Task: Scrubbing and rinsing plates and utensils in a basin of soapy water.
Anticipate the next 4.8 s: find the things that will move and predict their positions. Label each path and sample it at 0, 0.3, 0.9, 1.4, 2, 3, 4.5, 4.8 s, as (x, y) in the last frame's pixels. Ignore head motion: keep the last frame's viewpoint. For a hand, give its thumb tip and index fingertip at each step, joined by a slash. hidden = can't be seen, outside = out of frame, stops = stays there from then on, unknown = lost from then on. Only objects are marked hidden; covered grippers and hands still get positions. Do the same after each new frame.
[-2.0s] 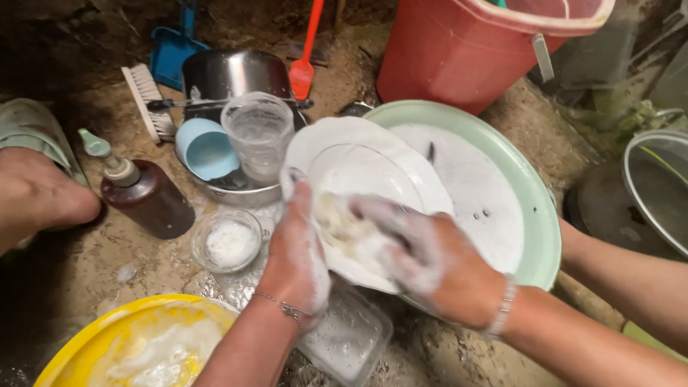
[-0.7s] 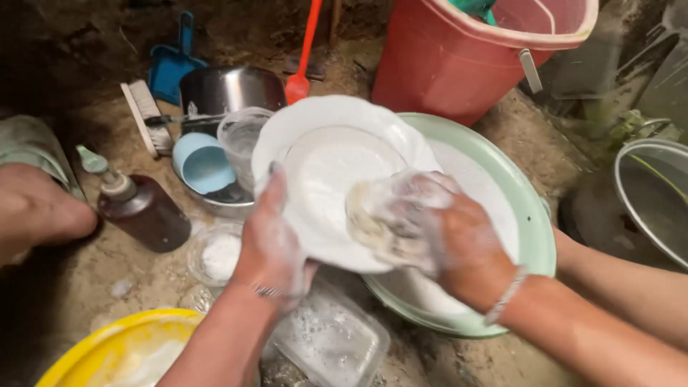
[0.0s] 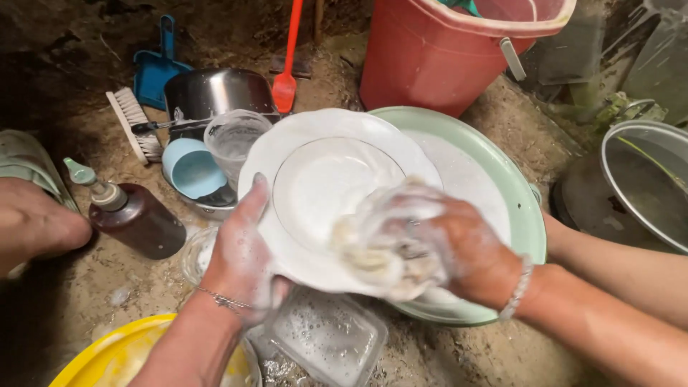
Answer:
white scalloped plate: (339, 198) (357, 196) (347, 194) (333, 204) (353, 195) (325, 200) (330, 182) (307, 183)
soapy beige dishcloth: (382, 253) (343, 238) (342, 256) (360, 263) (334, 185) (339, 236) (393, 231) (358, 191)
left hand: (259, 169)/(308, 183) (284, 182)/(327, 187) (289, 183)/(324, 185) (267, 185)/(312, 184) (284, 178)/(330, 171) (244, 175)/(298, 177) (256, 164)/(300, 164) (251, 140)/(334, 150)
right hand: (395, 259)/(382, 228) (375, 271)/(360, 227) (371, 280)/(359, 240) (369, 280)/(358, 244) (330, 219)/(347, 190) (368, 259)/(339, 247) (380, 241)/(350, 217) (359, 227)/(343, 190)

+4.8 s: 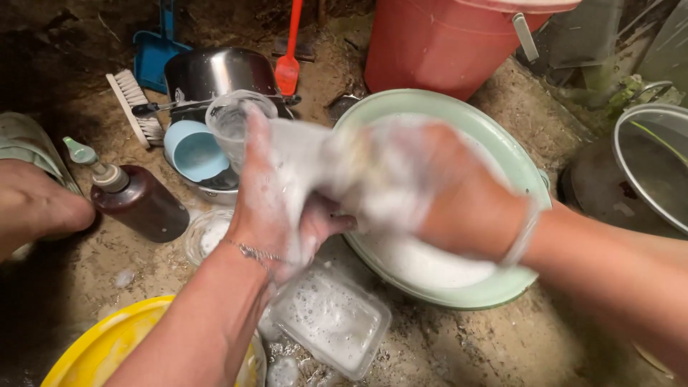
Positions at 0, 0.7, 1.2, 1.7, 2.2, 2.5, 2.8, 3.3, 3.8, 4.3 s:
white scalloped plate: (312, 161) (342, 151) (330, 190) (347, 196) (365, 206) (327, 182) (301, 165) (278, 145) (331, 182) (345, 201)
soapy beige dishcloth: (365, 167) (380, 108) (309, 135) (333, 146) (377, 124) (408, 162) (308, 171) (305, 206) (388, 128) (342, 126)
left hand: (254, 114)/(340, 128) (280, 103)/(333, 108) (269, 124)/(294, 138) (282, 129)/(304, 160) (292, 127)/(320, 163) (230, 124)/(275, 136) (204, 132)/(250, 142) (194, 134)/(251, 141) (226, 111)/(275, 126) (253, 121)/(286, 146)
right hand: (366, 204)/(350, 166) (383, 117)/(378, 83) (342, 139)/(324, 102) (334, 134)/(320, 82) (366, 115)/(355, 87) (420, 157)/(424, 136) (301, 191)/(293, 130) (284, 206)/(250, 159) (369, 83)/(340, 77) (308, 87)/(299, 83)

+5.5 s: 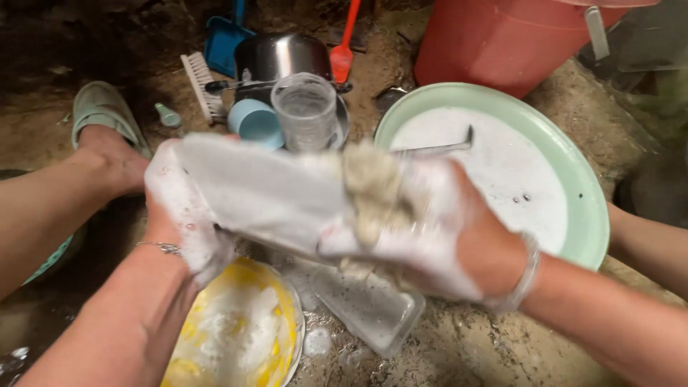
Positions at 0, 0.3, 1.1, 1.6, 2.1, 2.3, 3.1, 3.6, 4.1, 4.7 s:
white scalloped plate: (285, 199) (253, 269) (217, 328) (294, 348) stops
soapy beige dishcloth: (373, 199) (296, 338) outside (347, 286) (383, 302) stops
cream plate with red-brown rim: hidden hidden hidden hidden hidden hidden hidden (472, 162) (469, 177) (436, 215)
left hand: (194, 141)/(232, 139) (201, 246)/(224, 238) (171, 312)/(154, 285) (249, 255)/(215, 255) (396, 182)/(409, 185) (413, 205)/(412, 197) (422, 227)/(411, 228) (422, 174)/(416, 161) (434, 169)/(423, 166) (411, 210)/(409, 209)
right hand: (331, 242)/(326, 217) (283, 356)/(275, 334) outside (331, 306)/(344, 272) (420, 227)/(409, 232) (453, 226)/(459, 195) (507, 242)/(522, 230) (506, 165)/(509, 161) (495, 161)/(500, 154) (441, 223)/(441, 229)

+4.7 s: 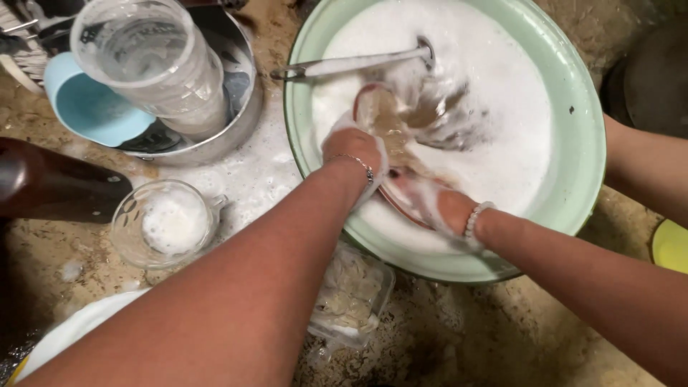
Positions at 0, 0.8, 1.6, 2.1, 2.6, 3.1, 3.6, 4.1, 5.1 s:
soapy beige dishcloth: (349, 292) (349, 292) (349, 292) (349, 292) (349, 292) (312, 287) (323, 314) (349, 8) (322, 23)
cream plate with red-brown rim: (400, 151) (419, 159) (398, 122) (387, 84) (363, 58) (277, 59) (151, 33) (130, 10) (337, 102)
left hand: (368, 145)/(366, 142) (406, 157)/(394, 147) (373, 113)/(367, 118) (339, 90)/(322, 91) (306, 67)/(303, 58) (187, 57)/outside (44, 51)/(27, 8) outside (193, 94)/(252, 65)
right hand: (404, 170)/(407, 170) (406, 169)/(412, 189) (387, 174)/(404, 193) (354, 145)/(364, 92) (378, 225)/(380, 219) (346, 339)/(287, 299) (288, 309)/(286, 296) outside (341, 126)/(300, 64)

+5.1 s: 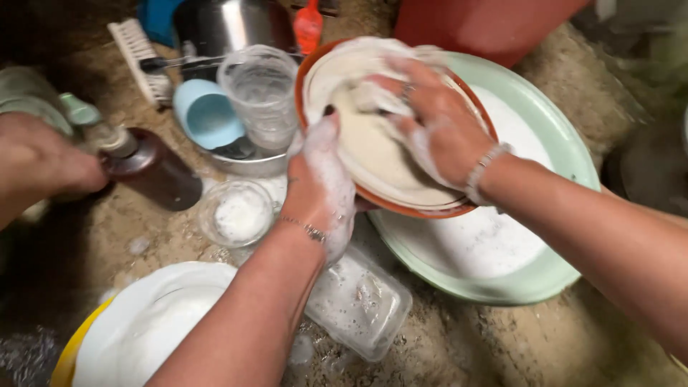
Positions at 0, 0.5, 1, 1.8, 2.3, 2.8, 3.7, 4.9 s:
soapy beige dishcloth: (382, 91) (358, 181) (432, 159) (362, 114) (400, 115) (392, 170) (362, 154) (387, 107)
cream plate with red-brown rim: (392, 129) (364, 112) (365, 109) (407, 128) (367, 117) (373, 103) (384, 93) (389, 119)
left hand: (324, 112)/(344, 106) (305, 111)/(339, 107) (295, 85)/(341, 83) (325, 93)/(345, 95) (316, 104)/(340, 99) (309, 91)/(351, 88) (317, 83)/(359, 85) (339, 76)/(377, 93)
right hand: (389, 146)/(371, 109) (376, 190)/(367, 156) (422, 165)/(411, 152) (383, 146)/(365, 139) (390, 159)/(380, 153) (418, 179)/(402, 146) (399, 181)/(384, 143) (405, 127)/(401, 66)

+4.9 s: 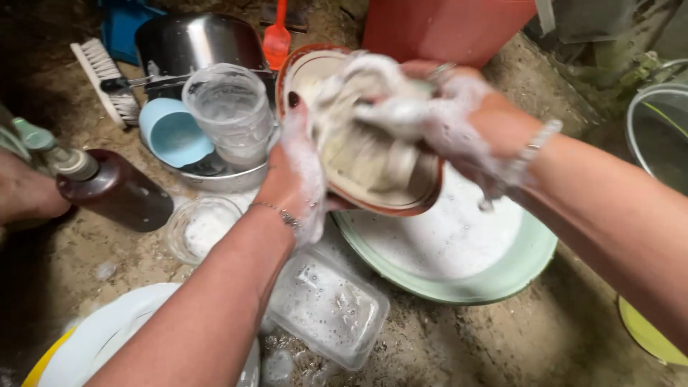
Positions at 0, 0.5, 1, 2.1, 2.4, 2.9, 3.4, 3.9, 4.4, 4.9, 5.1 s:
soapy beige dishcloth: (360, 118) (336, 137) (340, 178) (399, 134) (384, 168) (342, 153) (404, 182) (377, 160) (343, 191) (339, 113) (343, 85)
cream plate with red-brown rim: (360, 131) (372, 144) (341, 152) (366, 143) (361, 112) (358, 72) (341, 117) (345, 111) (353, 117) (352, 132) (382, 118)
left hand: (307, 90)/(348, 105) (296, 110)/(339, 119) (275, 126)/(329, 124) (311, 130)/(326, 124) (304, 112)/(332, 111) (289, 75)/(332, 77) (268, 100)/(315, 99) (276, 105)/(321, 102) (286, 115)/(329, 123) (286, 101)/(335, 108) (308, 96)/(358, 98)
right hand: (375, 139)/(370, 79) (364, 161)/(365, 150) (365, 184)/(355, 172) (398, 186)/(382, 159) (394, 208)/(373, 183) (369, 170)/(356, 131) (384, 171)/(378, 155) (370, 185)/(357, 153) (372, 195)/(349, 166) (370, 140)/(374, 74) (351, 132)/(348, 80)

